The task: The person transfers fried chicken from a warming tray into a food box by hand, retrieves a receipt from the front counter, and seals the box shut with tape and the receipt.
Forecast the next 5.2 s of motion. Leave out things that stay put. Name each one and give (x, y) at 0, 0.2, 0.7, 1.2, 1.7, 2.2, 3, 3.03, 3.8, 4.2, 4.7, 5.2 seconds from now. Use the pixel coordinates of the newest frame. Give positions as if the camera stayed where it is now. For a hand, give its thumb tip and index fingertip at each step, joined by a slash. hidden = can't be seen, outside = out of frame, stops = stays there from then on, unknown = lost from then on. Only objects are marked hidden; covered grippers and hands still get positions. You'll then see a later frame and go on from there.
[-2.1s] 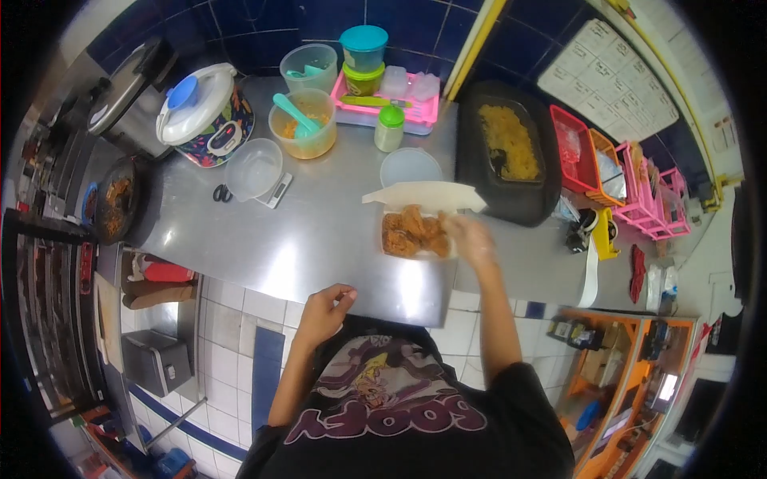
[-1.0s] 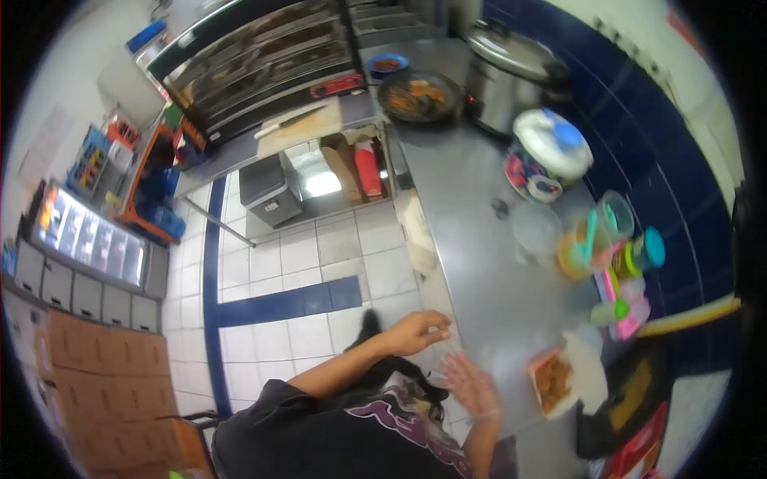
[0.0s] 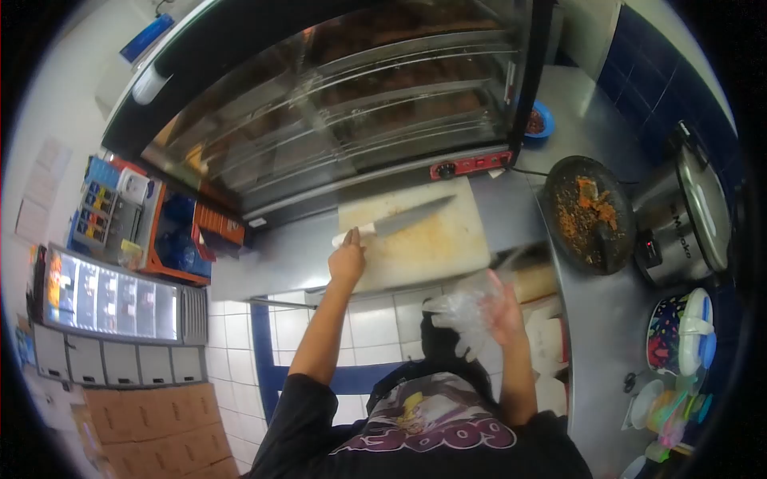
white-handled kitchen knife: (393, 223) (402, 222) (403, 224) (407, 224) (406, 252) hidden hidden hidden hidden hidden hidden hidden
left hand: (365, 251)/(358, 234) (361, 234)/(356, 223) (359, 255)/(357, 246) (358, 264)/(351, 249) (420, 350)/(424, 346) outside outside outside unknown
right hand: (514, 281)/(492, 273) (477, 225)/(459, 227) (462, 211)/(454, 210) (493, 226)/(496, 207) (461, 402)/(480, 388) outside outside outside unknown

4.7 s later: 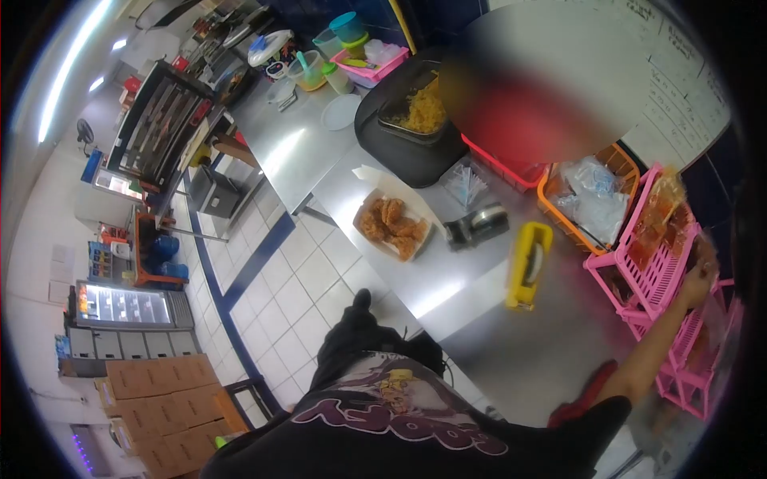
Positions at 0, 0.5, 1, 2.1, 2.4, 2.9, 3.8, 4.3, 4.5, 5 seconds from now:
paper food box of fried chicken: (392, 224) (392, 224) (392, 224) (392, 224) (392, 224) (392, 224) (392, 224) (392, 224) (392, 224) (384, 210)
white paper receipt: (304, 296) (305, 288) (307, 282) (292, 235) (308, 221) (397, 279) (438, 267) stops
small brown sauce packet: hidden (709, 280) (393, 235) (389, 213) (381, 209) (381, 209) (381, 209) (381, 209) (381, 209) hidden
black tape dispenser: (477, 226) (477, 226) (477, 226) (477, 226) (477, 226) (477, 226) (474, 237) (458, 237) stops
left hand: (306, 403)/(303, 404) (312, 336)/(298, 333) (317, 282)/(312, 277) (312, 225)/(311, 228) (320, 201)/(324, 209) (394, 274)/(399, 271) (435, 266)/(428, 257) (314, 250)/(311, 251) (299, 242)/(285, 252) (352, 183)/(362, 165)
right hand: (701, 260)/(709, 262) (711, 287)/(715, 291) (414, 243)/(430, 233) (390, 224)/(401, 219) (375, 227)/(384, 225) (410, 279)/(413, 277) (450, 256)/(503, 257) (443, 316)/(448, 320) (427, 298)/(433, 301) (379, 231)/(395, 211)

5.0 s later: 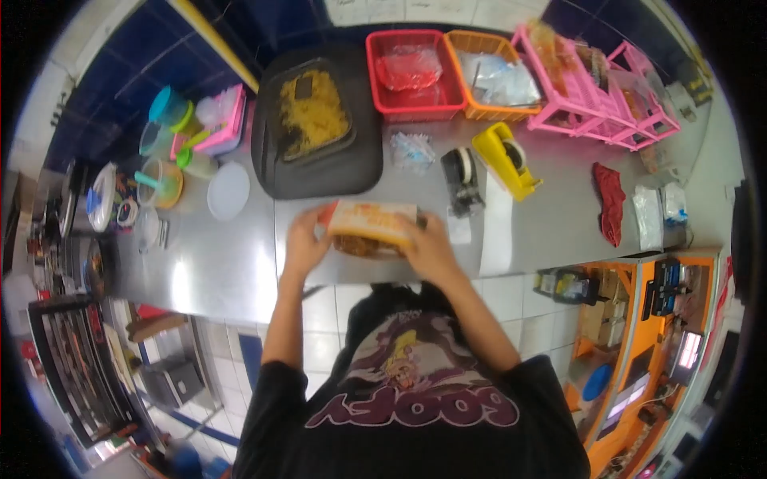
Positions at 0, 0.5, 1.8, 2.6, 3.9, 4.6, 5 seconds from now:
left hand: (333, 229)/(327, 203) (329, 233)/(327, 223) (349, 234)/(341, 232) (362, 269)/(372, 219) (375, 258)/(379, 218) (372, 258)/(375, 220) (379, 263)/(387, 222)
right hand: (405, 241)/(403, 211) (419, 232)/(412, 209) (412, 218)/(419, 203) (404, 259)/(383, 220) (400, 251)/(378, 226) (393, 256)/(374, 232) (391, 263)/(371, 246)

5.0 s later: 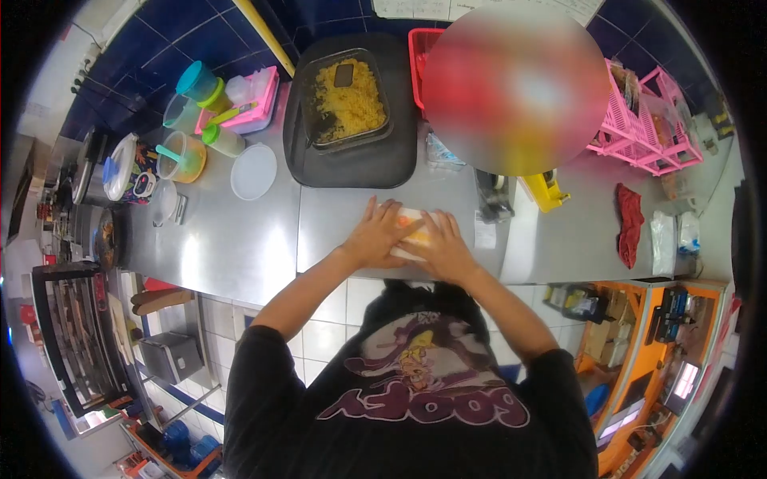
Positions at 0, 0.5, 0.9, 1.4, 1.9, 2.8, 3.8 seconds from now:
left hand: (406, 260)/(418, 220) (394, 262)/(399, 227) (229, 300)/(217, 304) (507, 197)/(499, 201) (499, 227)/(501, 231) (405, 266)/(395, 266) (513, 212)/(507, 210)
right hand: (418, 261)/(401, 242) (416, 264)/(401, 244) (407, 260)/(398, 236) (425, 269)/(412, 246) (424, 270)/(416, 237) (419, 269)/(418, 227) (493, 253)/(490, 246)

